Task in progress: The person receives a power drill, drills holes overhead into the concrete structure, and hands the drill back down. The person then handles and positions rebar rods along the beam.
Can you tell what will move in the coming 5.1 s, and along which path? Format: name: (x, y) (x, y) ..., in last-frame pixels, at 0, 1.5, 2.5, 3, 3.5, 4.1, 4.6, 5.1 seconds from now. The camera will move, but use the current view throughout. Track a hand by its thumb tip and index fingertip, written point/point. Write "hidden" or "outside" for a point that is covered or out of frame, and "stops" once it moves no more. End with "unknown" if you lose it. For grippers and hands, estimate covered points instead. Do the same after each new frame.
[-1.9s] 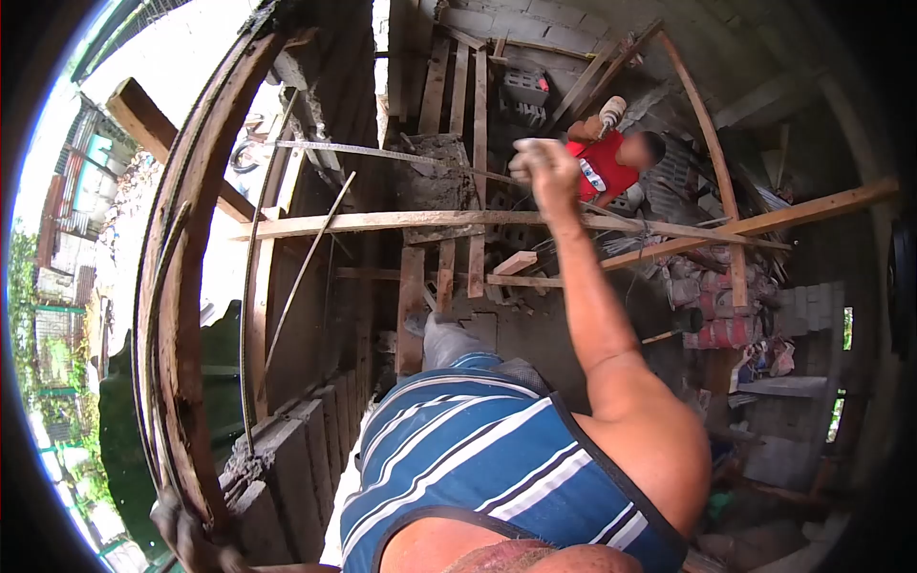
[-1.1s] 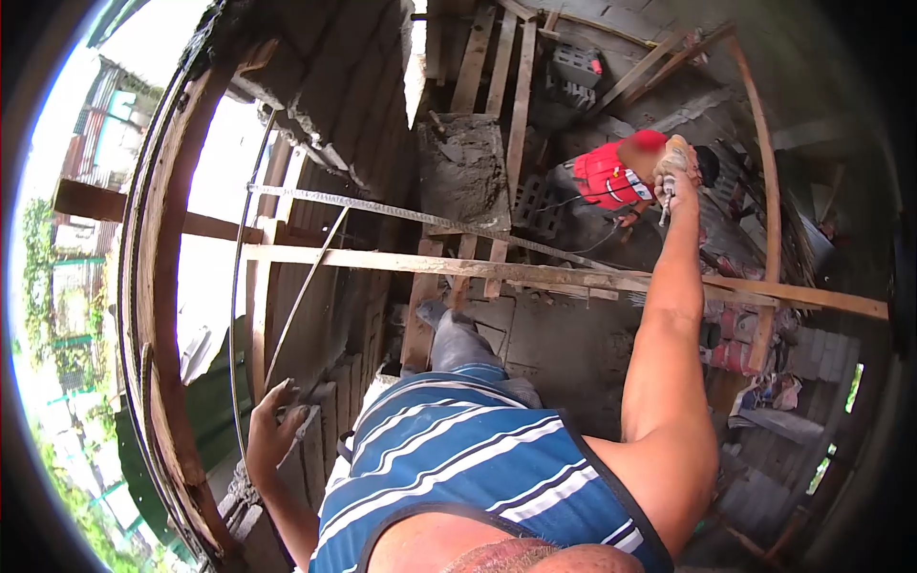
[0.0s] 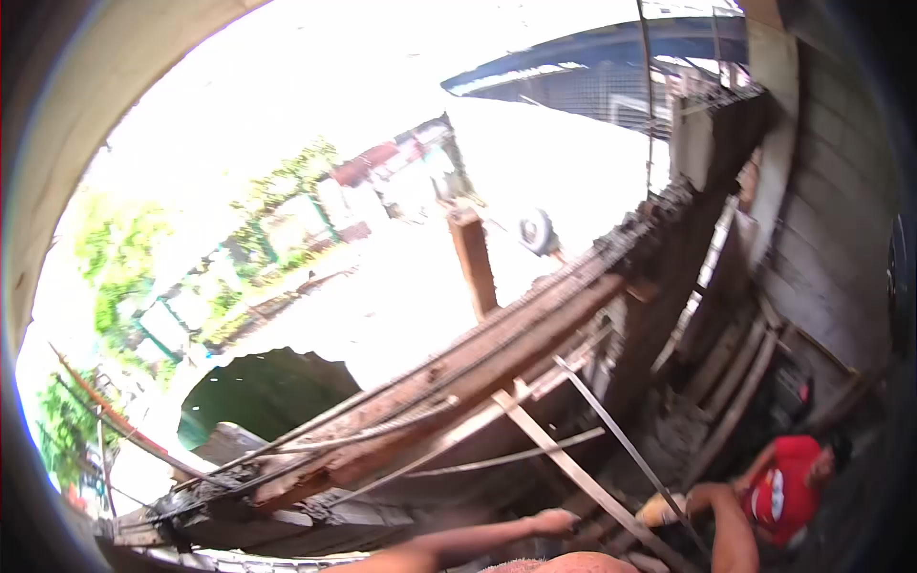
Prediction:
yellow corded power drill: (659, 510) (552, 557) outside (558, 525) (423, 417) (412, 392) (588, 519) (414, 271)
left hand: (569, 523)/(574, 519) (550, 541)/(555, 546) outside/(552, 534) (345, 470)/(313, 419) (351, 472)/(310, 409) (339, 469)/(303, 404) (229, 380)/(194, 299) (297, 512)/(306, 455)
right hand: (688, 510)/(689, 502) outside/(574, 557) outside outside/(518, 536) (487, 549)/(388, 492) (477, 495)/(401, 463) (624, 528)/(589, 499) (440, 356)/(391, 341)

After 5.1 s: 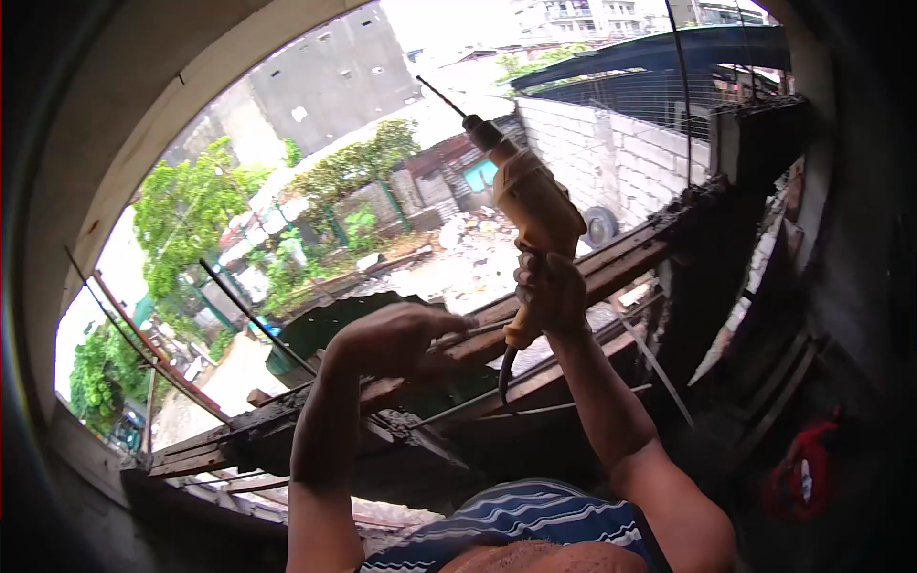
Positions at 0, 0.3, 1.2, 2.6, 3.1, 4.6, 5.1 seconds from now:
yellow corded power drill: (536, 211) (500, 151) (493, 107) (478, 112) stops
left hand: (452, 350)/(470, 305) (428, 115)/(390, 90) (490, 71)/(470, 60) (493, 67)/(464, 67) (496, 68)/(448, 68) (491, 66)/(469, 56) unknown
right hand: (557, 251)/(526, 243) (517, 196)/(487, 190) (497, 143)/(479, 142) (495, 138)/(490, 152) (490, 138)/(475, 138) (491, 130)/(480, 141) (491, 129)/(479, 136)

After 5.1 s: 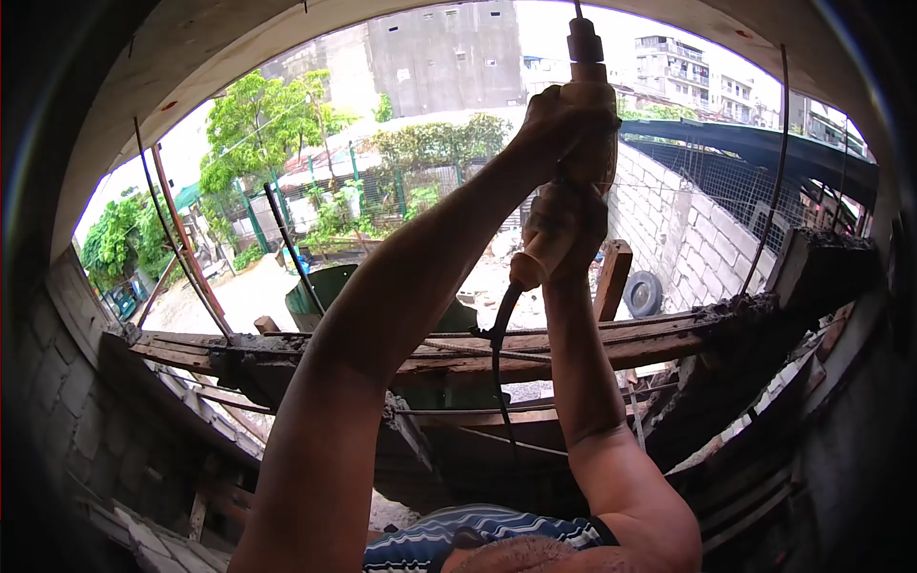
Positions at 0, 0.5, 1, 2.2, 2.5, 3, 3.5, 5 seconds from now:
right hand: (591, 177)/(577, 179) (591, 177)/(581, 186) (589, 179)/(571, 174) (584, 179)/(576, 187) (585, 176)/(568, 169) (587, 175)/(568, 164) (586, 174)/(576, 177) (586, 172)/(559, 162)

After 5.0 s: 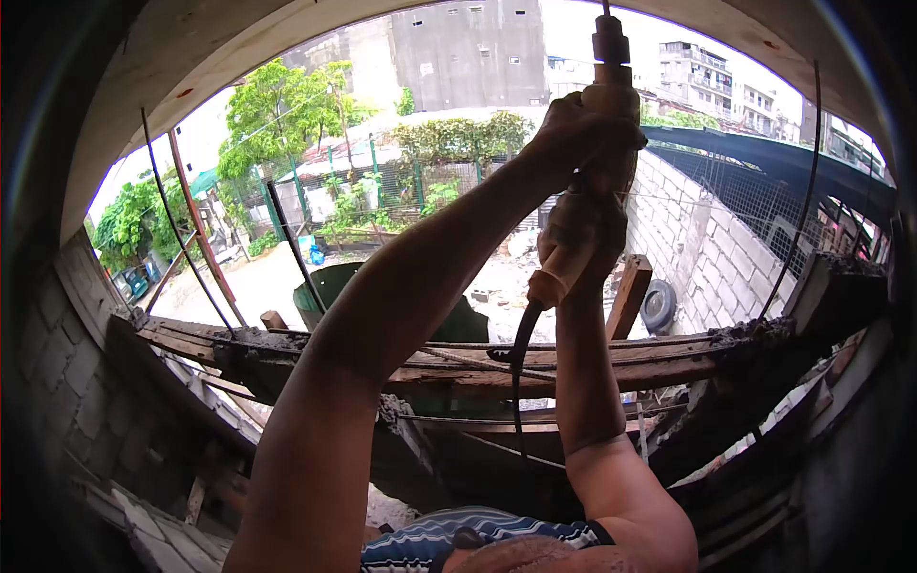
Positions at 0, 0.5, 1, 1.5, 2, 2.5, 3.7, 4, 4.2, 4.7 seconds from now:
right hand: (614, 188)/(585, 175) (610, 188)/(591, 178) (615, 188)/(594, 178) (618, 189)/(591, 173) (614, 187)/(595, 176) (613, 185)/(597, 186) (620, 188)/(598, 182) (622, 190)/(601, 186) (624, 191)/(604, 187) (619, 189)/(591, 174)

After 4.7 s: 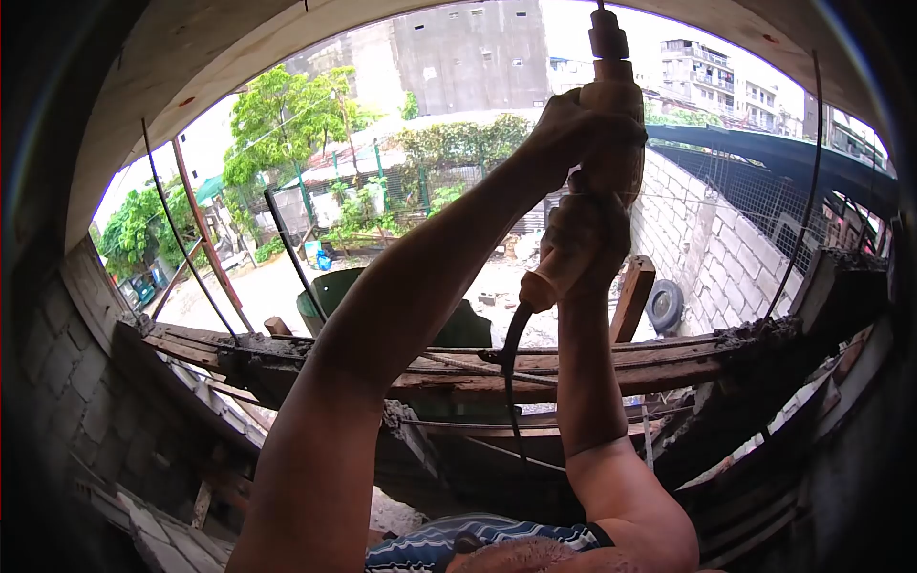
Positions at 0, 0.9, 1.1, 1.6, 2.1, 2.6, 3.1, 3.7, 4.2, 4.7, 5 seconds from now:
left hand: (635, 126)/(624, 108) (636, 124)/(628, 112) (636, 125)/(628, 111) (638, 124)/(630, 110) (637, 126)/(628, 114) (636, 125)/(628, 111) (633, 127)/(621, 106) (642, 151)/(628, 126) (639, 133)/(627, 116) (639, 118)/(622, 98) (639, 118)/(623, 100)

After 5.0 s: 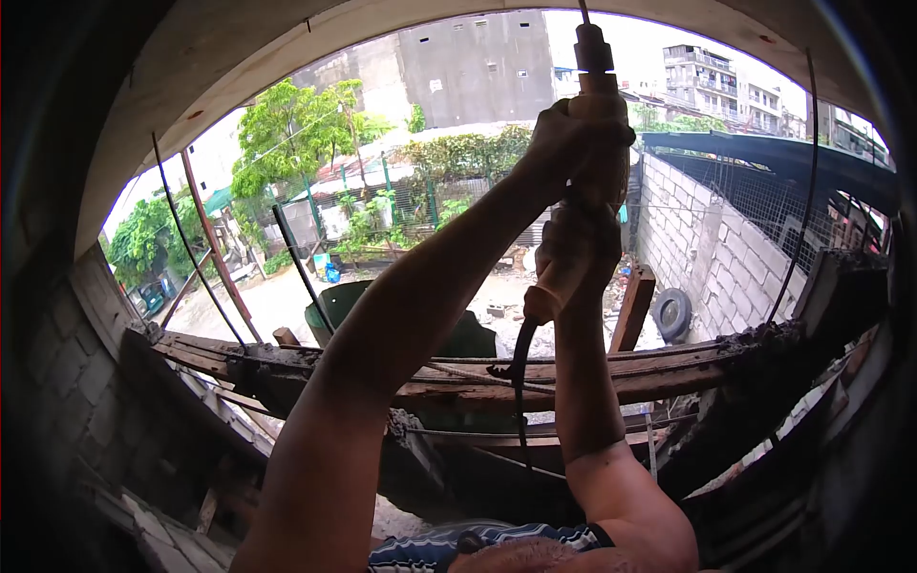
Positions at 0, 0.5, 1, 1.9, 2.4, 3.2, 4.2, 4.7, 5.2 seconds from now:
right hand: (602, 198)/(584, 203) (603, 195)/(587, 203) (608, 198)/(578, 197) (607, 199)/(589, 192) (610, 200)/(586, 182) (606, 198)/(585, 181) (604, 198)/(582, 184) stops

